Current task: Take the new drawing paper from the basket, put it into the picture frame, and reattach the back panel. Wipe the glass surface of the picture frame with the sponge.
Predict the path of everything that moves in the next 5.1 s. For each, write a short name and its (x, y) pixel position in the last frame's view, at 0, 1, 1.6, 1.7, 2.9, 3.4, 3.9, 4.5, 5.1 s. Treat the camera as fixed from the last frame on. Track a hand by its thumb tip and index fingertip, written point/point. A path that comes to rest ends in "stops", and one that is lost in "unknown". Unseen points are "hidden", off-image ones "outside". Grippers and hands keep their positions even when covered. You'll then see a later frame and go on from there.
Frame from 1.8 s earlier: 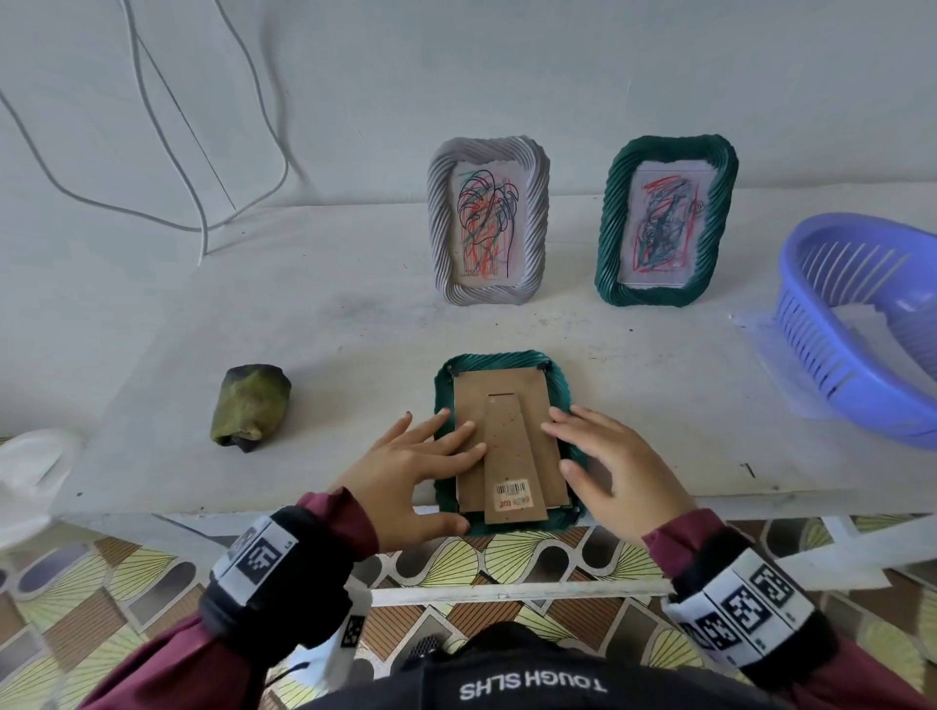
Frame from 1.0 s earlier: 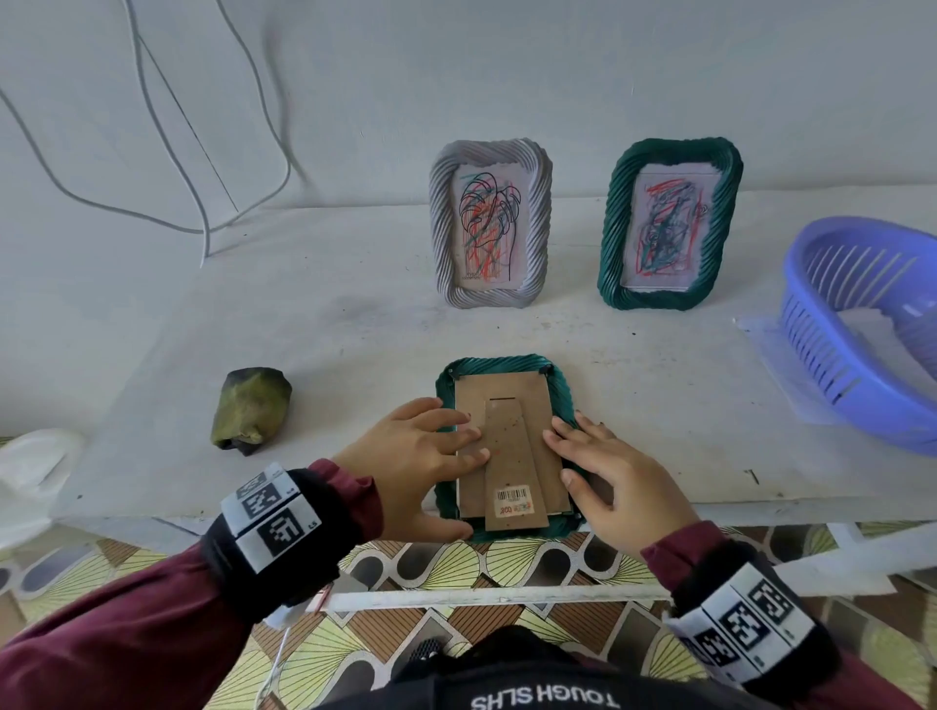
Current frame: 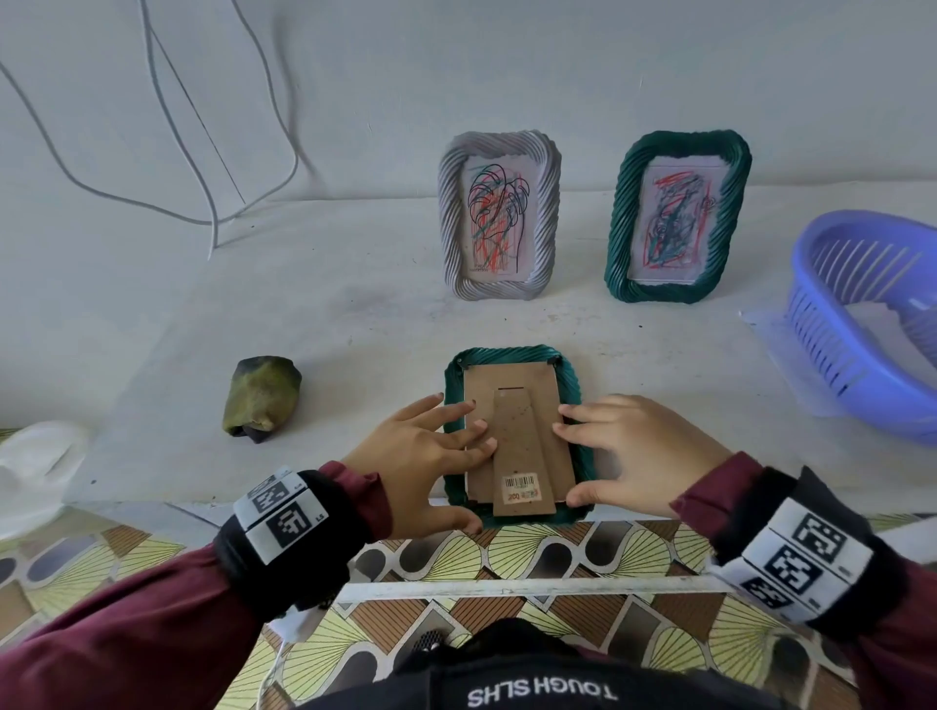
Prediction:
green picture frame with rose drawing: (515, 436) (515, 436) (515, 436) (515, 436) (515, 436) (518, 433) (477, 382) (413, 378) (466, 416)
left hand: (489, 519)/(485, 453) (488, 518)/(501, 431) (489, 521)/(503, 431) (489, 523)/(502, 432) (490, 527)/(503, 431) (501, 512)/(504, 402) (534, 393)/(483, 297) (376, 330)/(385, 311) (420, 392)/(402, 373)
right hand: (557, 493)/(541, 410) (575, 522)/(571, 475) (573, 510)/(566, 478) (573, 505)/(559, 474) (572, 490)/(550, 462) (598, 414)/(599, 381) (599, 354)/(539, 326) (511, 438)/(510, 396) (490, 494)/(525, 395)

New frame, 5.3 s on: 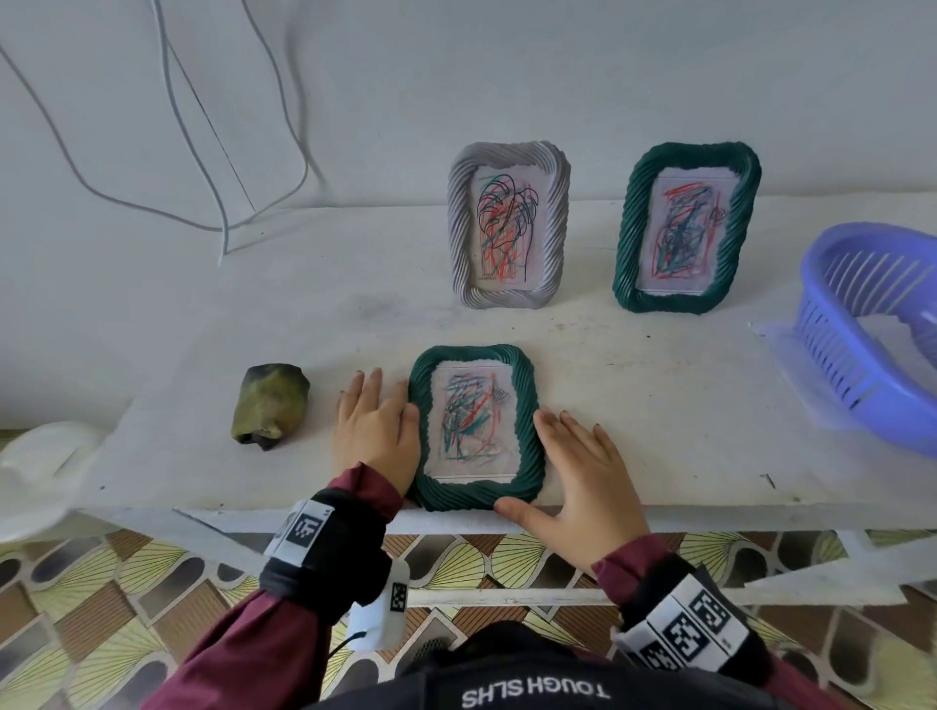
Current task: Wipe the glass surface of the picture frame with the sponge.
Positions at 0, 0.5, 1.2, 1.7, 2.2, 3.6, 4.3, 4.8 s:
olive-green sponge: (271, 404) (287, 401) (478, 388) (484, 413) (472, 415) (476, 380) (460, 373) (463, 383)
left hand: (410, 406)/(404, 379) (271, 409)/(272, 363) (465, 439)/(456, 359) (457, 498)/(413, 391) (454, 504)/(415, 392) (443, 495)/(411, 386) stops
right hand: (499, 504)/(532, 408) (501, 503)/(532, 404) (479, 412)/(494, 366) (477, 436)/(469, 381) (478, 441)/(466, 407) (488, 387)/(473, 389) (469, 382)/(459, 371) (475, 391)/(464, 381)

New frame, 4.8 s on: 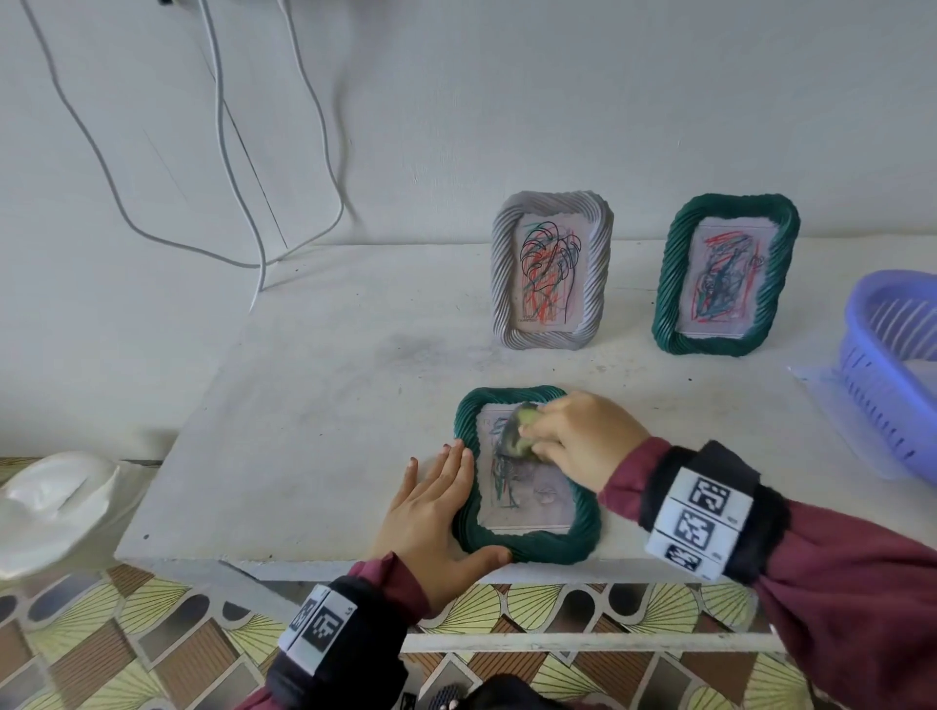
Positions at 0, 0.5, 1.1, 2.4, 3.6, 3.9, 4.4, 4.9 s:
olive-green sponge: (521, 432) (532, 461) (538, 456) (502, 476) (490, 431) (529, 487) (486, 442) (520, 436)
right hand: (529, 438)/(514, 426) (537, 471)/(520, 459) (544, 463)/(528, 455) (520, 508)/(501, 506) (496, 442)/(484, 440) (538, 496)/(514, 487) (493, 452)/(485, 454) (529, 442)/(513, 436)

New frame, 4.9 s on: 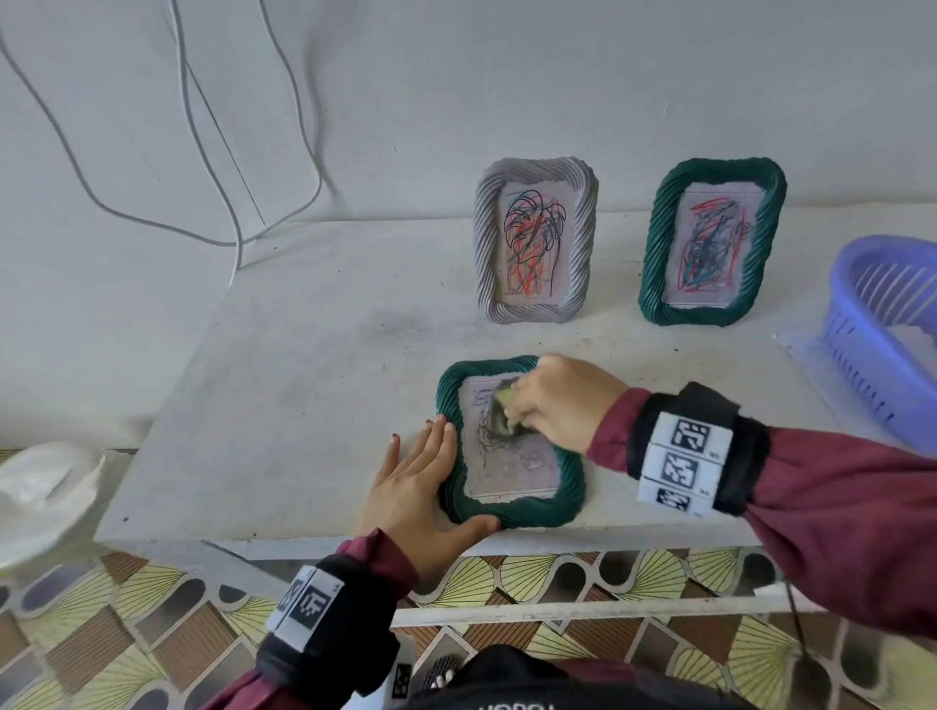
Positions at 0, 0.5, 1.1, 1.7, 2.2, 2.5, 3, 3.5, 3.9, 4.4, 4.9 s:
olive-green sponge: (505, 408) (482, 455) (477, 388) (490, 482) (473, 416) (523, 438) (484, 454) (479, 412) (511, 399) (486, 449) (477, 397)
right hand: (514, 414)/(498, 409) (496, 467)/(472, 464) (487, 393)/(471, 391) (507, 497)/(481, 487) (479, 424)/(463, 417) (531, 445)/(510, 437) (495, 472)/(478, 465) (488, 430)/(474, 417) (517, 408)/(506, 395) (491, 459)/(477, 454) (478, 408)/(467, 399)

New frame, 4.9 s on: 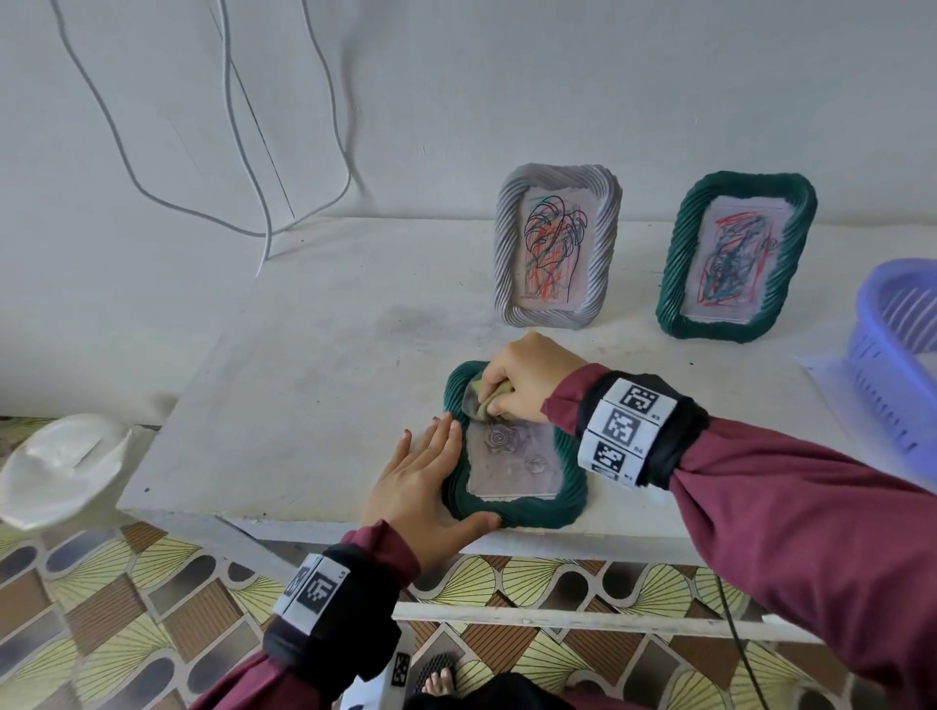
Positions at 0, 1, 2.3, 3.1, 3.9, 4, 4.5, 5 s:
olive-green sponge: (486, 397) (500, 474) (530, 438) (515, 432) (297, 411) (299, 410) (288, 405) (288, 405)
left hand: (501, 517)/(455, 405) (499, 518)/(451, 406) (504, 516)/(453, 406) (497, 436)/(481, 398) (282, 404)/(274, 360) (278, 405)/(276, 356) (494, 497)/(451, 391) (488, 488)/(463, 401)
right hand: (487, 407)/(476, 398) (508, 481)/(495, 482) (513, 446)/(498, 414) (520, 445)/(558, 378) (561, 469)/(571, 418) (564, 471)/(571, 420) (548, 459)/(577, 399) (567, 469)/(596, 396)

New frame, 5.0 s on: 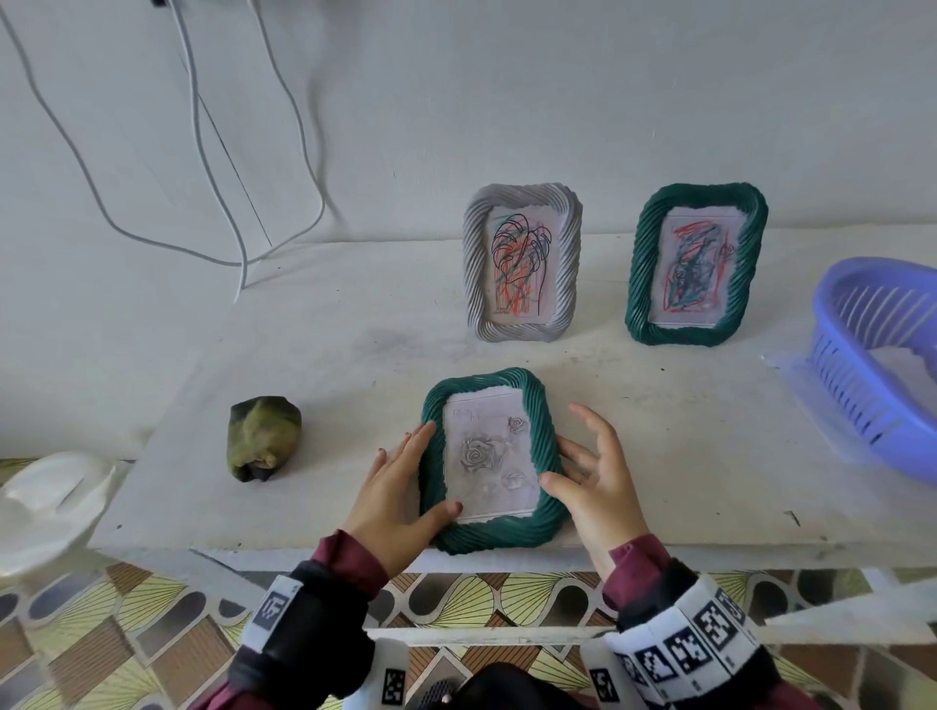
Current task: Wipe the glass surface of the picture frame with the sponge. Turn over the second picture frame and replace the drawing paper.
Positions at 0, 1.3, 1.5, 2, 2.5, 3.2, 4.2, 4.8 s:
green picture frame with rose drawing: (490, 460) (445, 416) (423, 390) (352, 263) (353, 252) (359, 269) stops
gray picture frame: (523, 262) (523, 262) (523, 262) (523, 262) (523, 262) (523, 262) (517, 264) (529, 290)
left hand: (461, 504)/(435, 419) (376, 441)/(365, 345) (356, 419)/(336, 320) (298, 303)/(271, 204) (310, 281)/(289, 203) (305, 287)/(292, 216) (478, 267)/(457, 210) (467, 279)/(465, 214)
right hand: (542, 481)/(566, 406) (491, 334)/(503, 272) (472, 307)/(472, 250) (387, 181)/(378, 169) (382, 177)/(370, 172) (396, 239)/(377, 176) (594, 225)/(576, 199) (588, 269)/(596, 215)

